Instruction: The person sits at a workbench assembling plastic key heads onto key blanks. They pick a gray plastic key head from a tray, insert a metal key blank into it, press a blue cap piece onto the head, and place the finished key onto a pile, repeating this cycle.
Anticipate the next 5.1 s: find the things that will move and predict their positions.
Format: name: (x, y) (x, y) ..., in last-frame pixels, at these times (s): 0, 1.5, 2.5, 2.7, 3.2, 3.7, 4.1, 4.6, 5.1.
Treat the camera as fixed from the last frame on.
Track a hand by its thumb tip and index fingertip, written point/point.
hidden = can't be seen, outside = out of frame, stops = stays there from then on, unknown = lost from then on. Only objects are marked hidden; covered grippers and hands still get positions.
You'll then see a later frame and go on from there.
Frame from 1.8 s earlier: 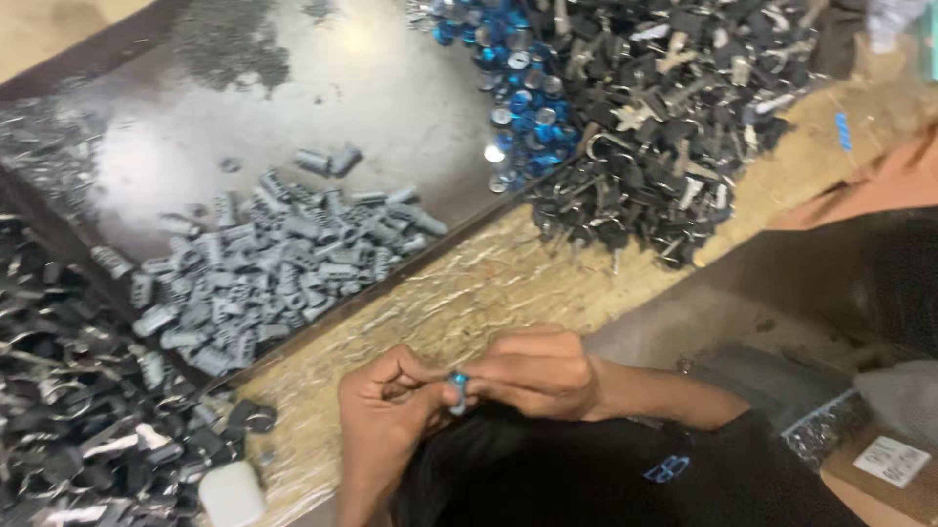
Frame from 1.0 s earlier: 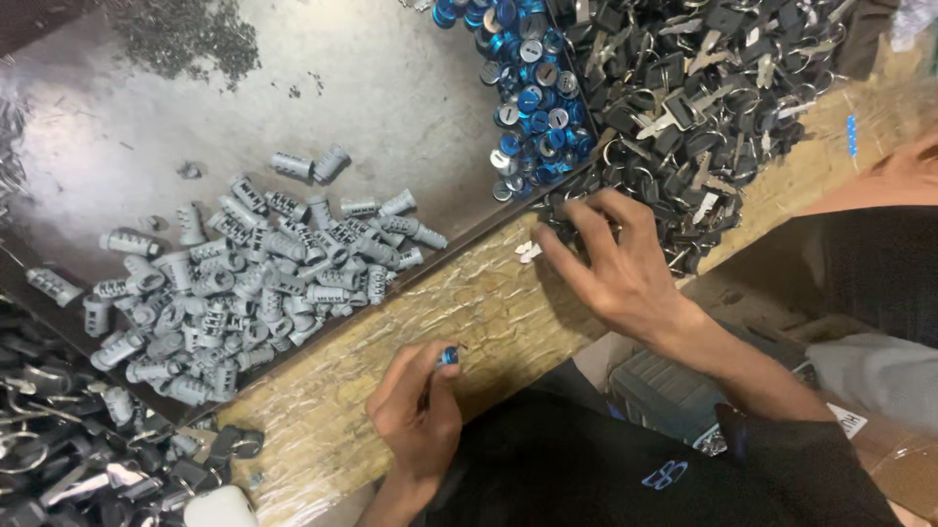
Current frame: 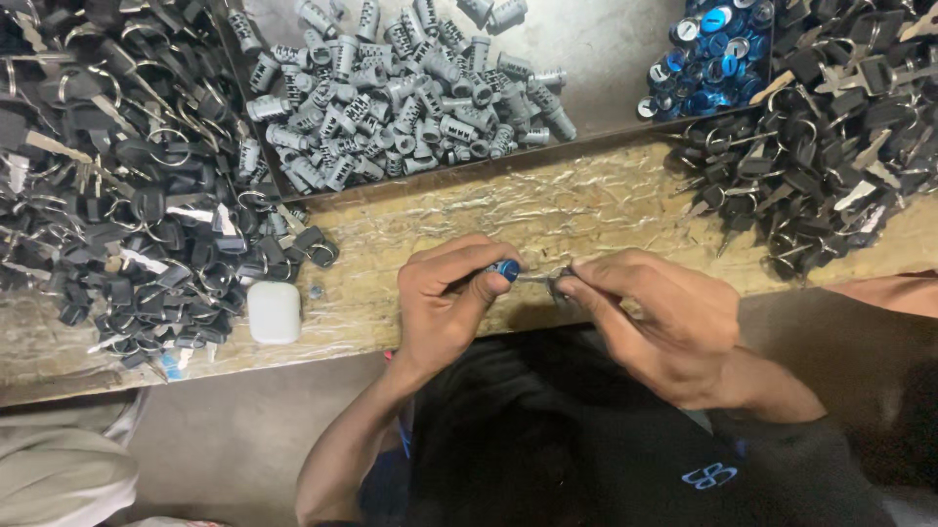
gray lock cylinder with blue cap: (503, 269) (565, 233) (543, 219) stops
black-headed keys on a ring: (563, 284) (593, 242) (585, 219) stops
left hand: (515, 278)/(517, 261) (543, 266)/(563, 232) (548, 260)/(548, 227) (525, 254)/(535, 230) (504, 248)/(501, 253) (505, 256)/(507, 263) (546, 258)/(549, 256) (546, 271)/(538, 265) (549, 272)/(547, 269)
right hand: (573, 285)/(588, 275) (628, 245)/(615, 205) (591, 223)/(573, 182) (548, 268)/(539, 228) (612, 27)/outside (572, 8)/outside (591, 242)/(587, 238) (566, 266)/(575, 252) (585, 233)/(583, 216)

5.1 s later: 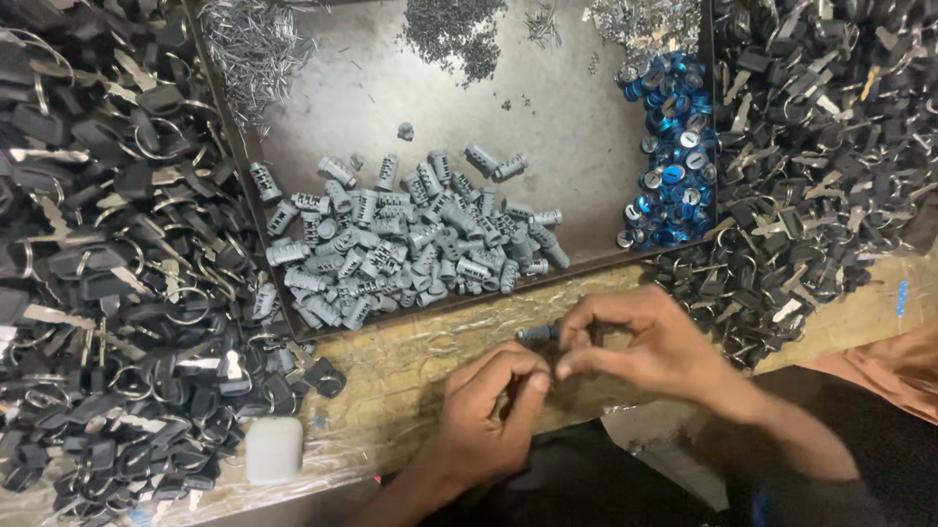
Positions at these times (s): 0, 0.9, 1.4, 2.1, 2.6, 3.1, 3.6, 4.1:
gray slotted lock cylinder: (510, 167) (510, 167) (510, 167) (510, 167) (510, 167) (510, 167) (588, 167) (557, 377)
left hand: (540, 376)/(538, 374) (524, 357)/(521, 358) (514, 341)/(511, 341) (527, 359)/(536, 359) (524, 389)/(539, 389) (521, 378)/(529, 378) (519, 364)/(520, 370) (533, 370)/(544, 385)
right hand: (568, 336)/(565, 321) (592, 121)/(586, 106) (570, 104)/(567, 93) (558, 374)/(569, 360) (547, 394)/(565, 395) (543, 386)/(530, 362) (615, 203)/(596, 173) (568, 378)/(573, 360)

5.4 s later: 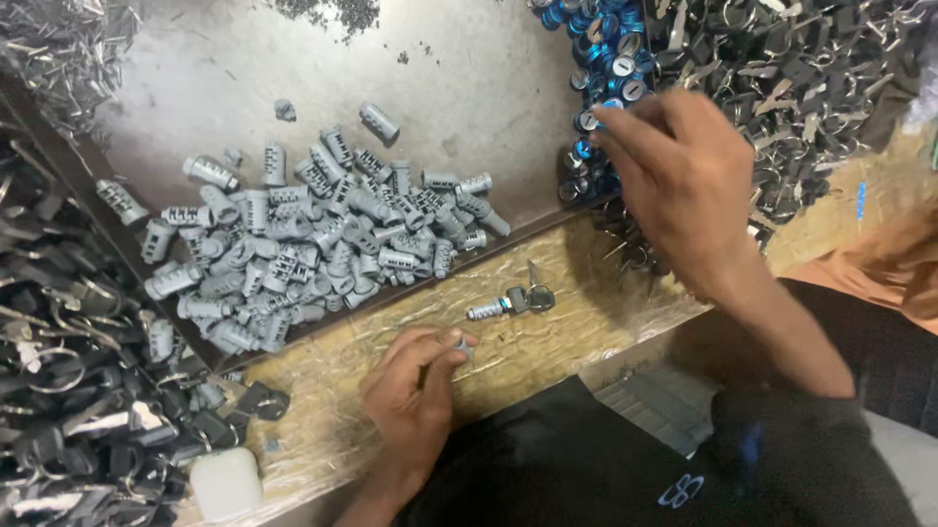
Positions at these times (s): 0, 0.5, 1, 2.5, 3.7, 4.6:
gray lock cylinder with blue cap: (488, 310) (488, 310) (488, 310) (488, 310) (511, 393) hidden
black-headed keys on a ring: (531, 299) (531, 299) (531, 299) (531, 299) (539, 350) (517, 370)
gray slotted lock cylinder: (462, 348) (481, 352) (474, 352) (491, 388) (494, 354) (478, 380)
blue round cap: hidden hidden (516, 152) (496, 364) (502, 347) (483, 373)
left hand: (453, 345)/(455, 338) (478, 357)/(477, 348) (473, 352)/(472, 344) (492, 360)/(483, 354) (499, 347)/(499, 328) (457, 370)/(469, 347)
right hand: (600, 158)/(598, 142) (609, 128)/(612, 117) (578, 162)/(558, 131) (507, 367)/(501, 346) (556, 327)/(556, 304) (524, 348)/(521, 333)

